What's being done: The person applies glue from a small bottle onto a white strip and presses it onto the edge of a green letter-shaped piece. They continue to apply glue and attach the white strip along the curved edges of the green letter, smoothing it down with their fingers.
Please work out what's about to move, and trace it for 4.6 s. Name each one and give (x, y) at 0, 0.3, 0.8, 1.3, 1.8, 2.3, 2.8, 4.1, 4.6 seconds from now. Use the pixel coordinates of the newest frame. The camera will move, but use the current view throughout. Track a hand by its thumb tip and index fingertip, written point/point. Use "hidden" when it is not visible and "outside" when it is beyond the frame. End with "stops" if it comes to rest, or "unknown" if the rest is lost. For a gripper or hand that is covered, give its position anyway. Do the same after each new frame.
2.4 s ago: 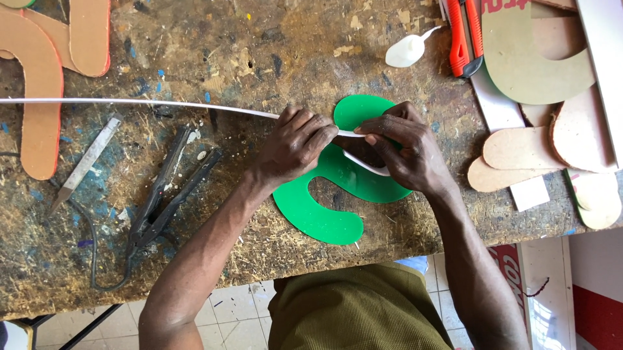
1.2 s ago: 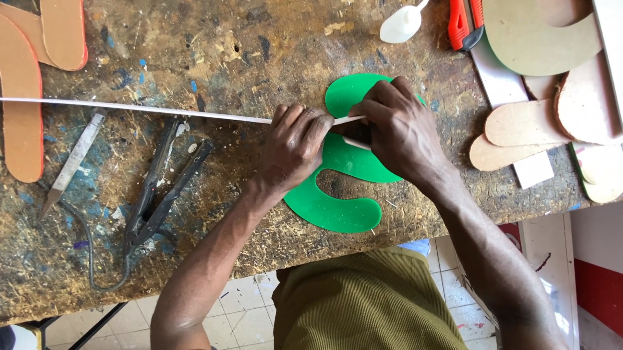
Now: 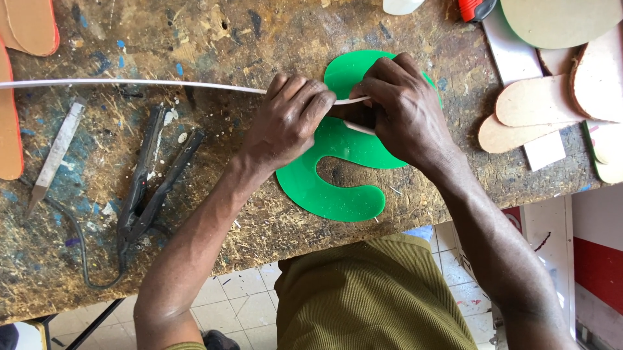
long white strip: (219, 87) (219, 76) (220, 73) (220, 64) (220, 60) (226, 62) (227, 63) (225, 62) (218, 63)
left hand: (310, 92)/(327, 97) (311, 89)/(327, 97) (313, 91)/(325, 101) (318, 83)/(320, 99) (319, 85)/(321, 98) (321, 85)/(322, 100) (321, 86)/(324, 97) (337, 94)/(331, 103) (337, 90)/(337, 95)
right hand: (358, 98)/(354, 99) (358, 99)/(354, 100) (360, 96)/(347, 99) (362, 94)/(348, 101) (371, 95)/(347, 99) (367, 96)/(343, 98) (374, 98)/(342, 99) (339, 108)/(347, 105) (341, 111)/(348, 104)

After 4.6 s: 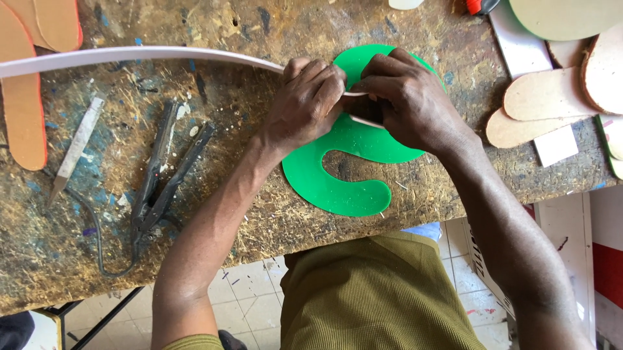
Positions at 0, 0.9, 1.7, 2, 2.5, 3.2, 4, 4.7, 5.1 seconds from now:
green S-shaped letter: (359, 137) (362, 136) (361, 137) (360, 139) (360, 140) (358, 140) (384, 132) stops
long white strip: (228, 56) (229, 54) (222, 57) (220, 55) (222, 45) (217, 39) (218, 74) (219, 62) (216, 66)
left hand: (342, 84)/(342, 88) (353, 89)/(341, 87) (348, 92)/(340, 93) (349, 92)/(337, 97) (319, 89)/(338, 93) (319, 82)/(330, 96) (326, 95)/(346, 102) (323, 86)/(331, 84) (323, 90)/(336, 83)
right hand: (345, 103)/(352, 97) (388, 97)/(363, 91) (363, 95)/(346, 93) (360, 92)/(346, 96) (360, 93)/(349, 98) (368, 80)/(363, 80) (363, 100)/(360, 97) (363, 100)/(355, 95) (364, 97)/(352, 92)

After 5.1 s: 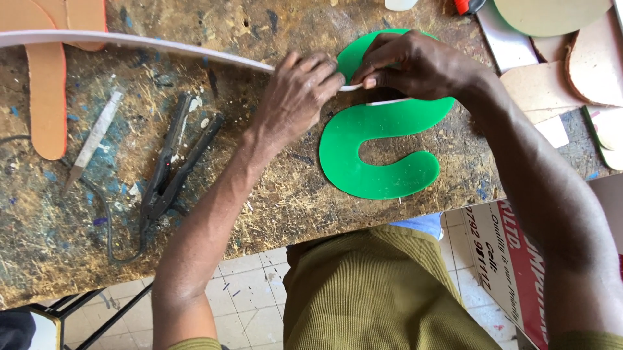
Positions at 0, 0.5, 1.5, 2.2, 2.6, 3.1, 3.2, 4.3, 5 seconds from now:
green S-shaped letter: (386, 119) (388, 121) (406, 126) (406, 126) (405, 125) (405, 125) (404, 125) (406, 124) (415, 139)
long white strip: (230, 57) (234, 58) (246, 82) (246, 59) (248, 49) (257, 40) (257, 39) (264, 37) (259, 62)
left hand: (327, 84)/(339, 77) (320, 88)/(343, 80) (323, 114)/(354, 101) (286, 86)/(307, 65) (343, 103)/(349, 92) (348, 100)/(344, 98) (347, 99)/(343, 98) (343, 101)/(347, 98) (335, 103)/(338, 89)
right hand: (364, 86)/(353, 82) (366, 84)/(360, 86) (383, 93)/(366, 105) (384, 98)/(365, 105) (382, 96)/(365, 105) (383, 99)/(362, 104) (383, 99)/(361, 103) (380, 102)/(360, 101) (371, 124)/(363, 119)

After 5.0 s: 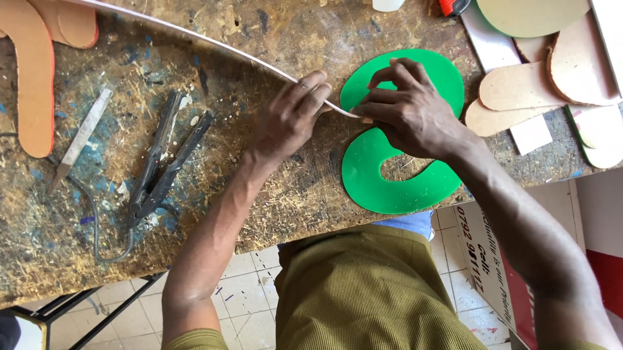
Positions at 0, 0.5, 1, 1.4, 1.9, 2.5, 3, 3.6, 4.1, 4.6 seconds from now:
green S-shaped letter: (402, 133) (405, 110) (407, 127) (386, 101) (381, 99) (379, 99) stops
long white strip: (248, 56) (232, 48) (242, 37) (210, 67) (208, 53) (210, 50) (209, 49) (212, 44) stops
left hand: (325, 99)/(326, 85) (337, 97)/(331, 86) (329, 90)/(339, 83) (313, 103)/(306, 101) (304, 90)/(300, 88) (307, 94)/(304, 89) (306, 93)/(302, 90) (308, 92)/(310, 87) (315, 96)/(309, 92) (328, 100)/(309, 88)
right hand: (359, 119)/(351, 115) (365, 95)/(347, 92) (375, 102)/(372, 101) (349, 91)/(330, 97) (343, 82)/(323, 85) (315, 102)/(338, 85) (361, 98)/(335, 87) (360, 97)/(334, 89) (358, 96)/(334, 88) (375, 80)/(363, 46)

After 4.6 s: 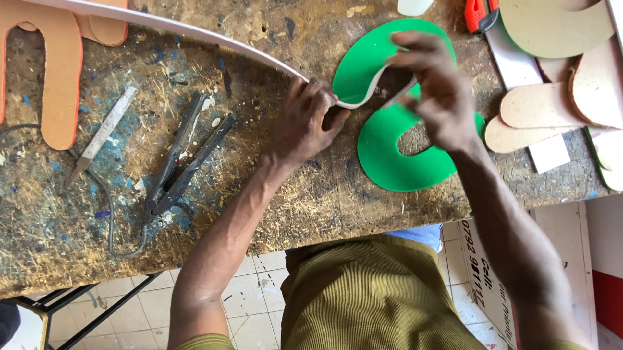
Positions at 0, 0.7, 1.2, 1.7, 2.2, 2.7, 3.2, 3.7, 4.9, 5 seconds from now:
long white strip: (243, 48) (251, 49) (261, 47) (263, 47) (268, 49) (269, 48) (267, 45) (265, 44) (265, 33) (265, 32)
small white glue bottle: (415, 6) (399, 14) (420, 18) (396, 52) (389, 56) (391, 58) (398, 57) (407, 52) outside outside
left hand: (350, 112)/(333, 99) (353, 109)/(337, 103) (350, 115)/(337, 107) (345, 114)/(343, 107) (342, 110)/(344, 103) (343, 109)/(345, 102) (342, 107)/(344, 100) (340, 108)/(345, 101) (336, 95)/(341, 95) (333, 93)/(341, 95)
right hand: (404, 97)/(394, 63) (402, 14)/outside (411, 16)/(427, 1) (384, 49)/(386, 39) (376, 53)/(377, 41) (377, 55)/(377, 41) (381, 50)/(384, 43) (392, 44)/(395, 41) (409, 24)/outside (408, 25)/outside

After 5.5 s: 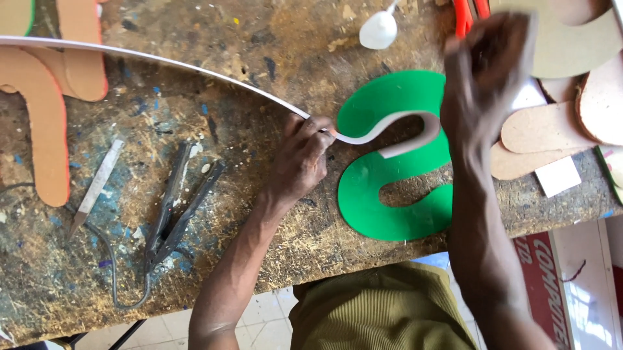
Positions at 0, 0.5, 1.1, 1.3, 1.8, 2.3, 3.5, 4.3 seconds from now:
green S-shaped letter: (401, 163) (403, 165) (405, 164) (405, 164) (406, 162) (407, 158) (408, 133) (408, 133)
long white strip: (238, 84) (233, 92) (235, 93) (236, 91) (235, 90) (222, 92) (219, 108) (221, 106)
left hand: (320, 137)/(327, 144) (325, 140)/(332, 146) (324, 141)/(329, 147) (323, 142)/(328, 146) (327, 142)/(330, 147) (347, 150)/(335, 151) (341, 145)/(333, 148) (343, 144)/(336, 148)
right hand: (459, 43)/(475, 45) (361, 118)/(386, 137) (350, 137)/(388, 143) (352, 135)/(386, 142) (354, 135)/(386, 140) (372, 94)/(381, 106) (352, 89)/(363, 98) (379, 65)/(384, 83)

